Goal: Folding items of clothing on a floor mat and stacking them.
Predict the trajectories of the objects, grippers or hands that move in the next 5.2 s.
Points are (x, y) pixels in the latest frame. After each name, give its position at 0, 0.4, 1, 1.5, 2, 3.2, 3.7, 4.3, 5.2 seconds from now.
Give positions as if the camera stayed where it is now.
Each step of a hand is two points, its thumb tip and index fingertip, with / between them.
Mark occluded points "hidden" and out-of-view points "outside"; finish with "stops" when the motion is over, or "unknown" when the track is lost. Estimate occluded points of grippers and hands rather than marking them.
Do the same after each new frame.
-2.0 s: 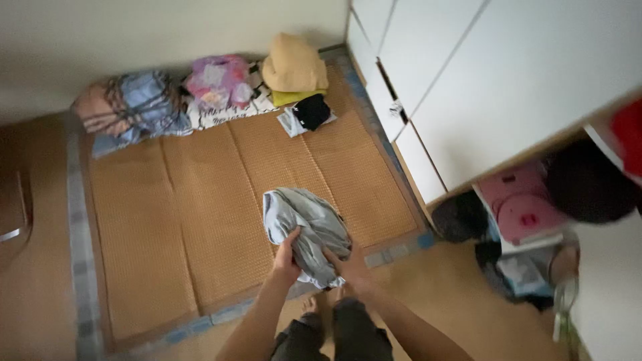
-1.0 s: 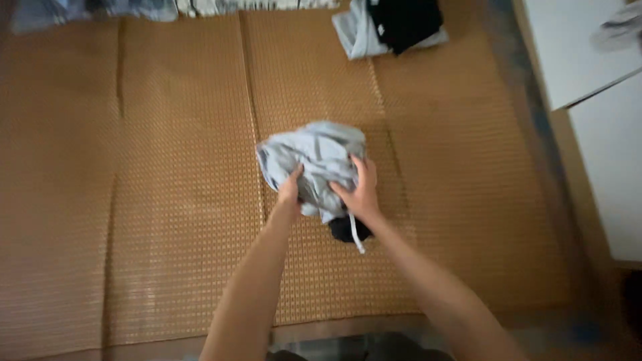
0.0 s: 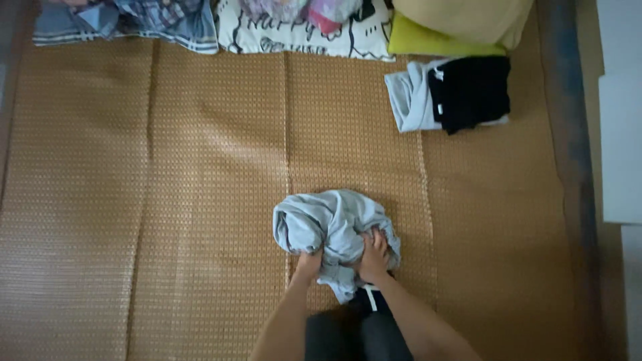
light gray sweatpants: (335, 231) (325, 233) (313, 261) (251, 245) (216, 276) stops
black T-shirt with yellow stars: (369, 299) (362, 296) (360, 315) (305, 279) (312, 268) outside outside outside outside
left hand: (323, 245)/(315, 234) (309, 214)/(301, 223) (286, 204)/(295, 199) (233, 219)/(214, 237) (323, 284)/(302, 267) outside (313, 301)/(327, 267) (154, 343)/(222, 324) outside
right hand: (345, 264)/(362, 232) (346, 241)/(345, 222) (342, 208)/(336, 202) (295, 231)/(310, 194) (324, 260)/(339, 238) outside/(438, 307) outside (384, 276)/(376, 241) (369, 343)/(377, 295)

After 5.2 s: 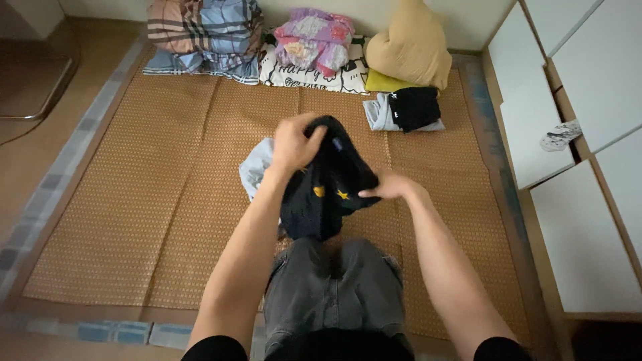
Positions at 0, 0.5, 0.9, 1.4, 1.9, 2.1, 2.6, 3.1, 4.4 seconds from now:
black T-shirt with yellow stars: (326, 180) (349, 190) (358, 223) (355, 115) (336, 154) (336, 192) (340, 203) (341, 216) (345, 196)
left hand: (326, 131)/(325, 122) (295, 188)/(286, 175) (316, 218)/(318, 199) (277, 96)/(275, 76) (276, 202)/(282, 195) (277, 243)/(281, 239) (280, 244)/(278, 252) (263, 251)/(263, 258) (327, 255)/(329, 229)
right hand: (362, 196)/(366, 177) (422, 161)/(417, 155) (418, 208)/(424, 197) (465, 97)/(466, 91) (408, 197)/(408, 188) (397, 250)/(400, 237) (404, 240)/(406, 247) (412, 263)/(415, 270) (373, 258)/(365, 237)

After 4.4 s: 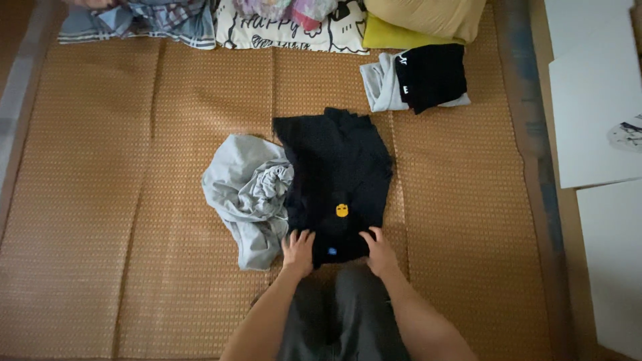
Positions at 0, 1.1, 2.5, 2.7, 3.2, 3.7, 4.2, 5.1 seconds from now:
black T-shirt with yellow stars: (336, 186) (332, 135) (314, 180) (310, 191) (329, 207) (339, 191) (330, 137) (308, 115)
left hand: (314, 260)/(316, 230) (305, 158)/(275, 149) (288, 194)/(311, 197) (311, 217)/(295, 207) (314, 219)/(319, 228) (340, 209)/(314, 201) (320, 165)/(309, 164) (264, 223)/(246, 206)
right hand: (370, 259)/(361, 235) (374, 152)/(397, 154) (305, 219)/(304, 199) (338, 232)/(327, 208) (360, 231)/(354, 223) (352, 206)/(364, 201) (344, 161)/(351, 149) (289, 217)/(290, 201)

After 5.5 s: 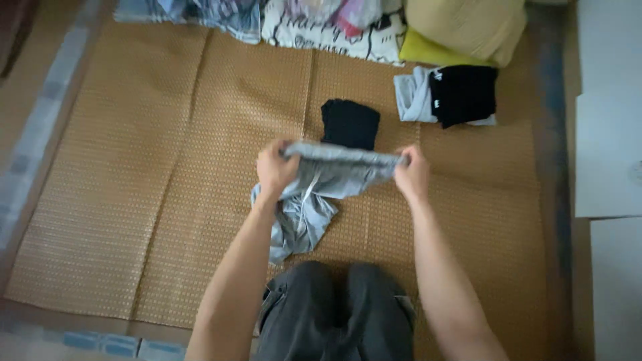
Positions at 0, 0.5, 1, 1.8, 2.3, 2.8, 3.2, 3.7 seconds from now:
light gray sweatpants: (316, 186) (348, 205) (351, 228) (359, 235) (357, 220) (461, 55) (363, 177) (346, 251)
left hand: (296, 154)/(291, 143) (317, 150)/(322, 142) (315, 214)/(326, 193) (346, 172)/(328, 152) (300, 146)/(294, 135) outside (223, 86)/(240, 67) (279, 172)/(301, 166)
right hand: (404, 160)/(401, 155) (434, 174)/(430, 163) (430, 210)/(437, 195) (449, 154)/(426, 147) (440, 163)/(456, 146) outside (520, 142)/(553, 113) (488, 206)/(473, 188)

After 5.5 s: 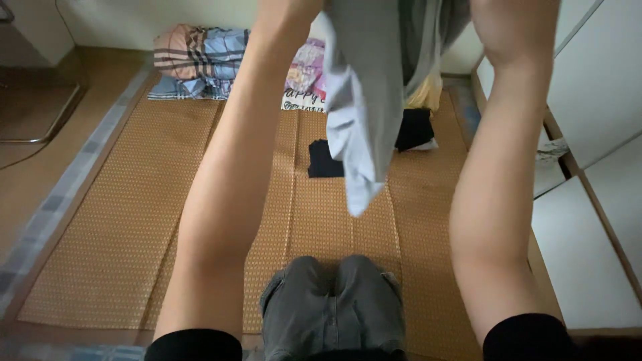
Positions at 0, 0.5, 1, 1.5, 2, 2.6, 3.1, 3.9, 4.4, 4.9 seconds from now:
light gray sweatpants: hidden (349, 202) (350, 223) (360, 77) (332, 150) (329, 180) (324, 176) (322, 184) (319, 175) (322, 184)

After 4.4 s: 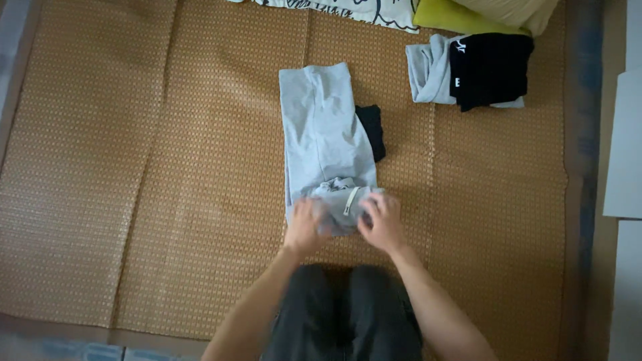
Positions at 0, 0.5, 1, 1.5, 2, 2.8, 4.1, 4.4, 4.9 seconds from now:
light gray sweatpants: (328, 155) (333, 158) (327, 141) (328, 144) (321, 180) (304, 220) (292, 214) (299, 189) (298, 180)
left hand: (326, 219)/(323, 202) (325, 234)/(328, 203) (328, 201)/(326, 161) (329, 192)/(322, 162) (321, 216)/(321, 187) (325, 252)/(309, 216) (272, 210)/(237, 217) (291, 195)/(270, 188) (315, 200)/(276, 185)
right hand: (359, 214)/(365, 198) (365, 220)/(356, 200) (365, 163)/(382, 158) (360, 169)/(381, 169) (373, 192)/(369, 180) (332, 221)/(352, 203) (314, 214)/(333, 198) (322, 206)/(333, 193) (317, 210)/(335, 185)

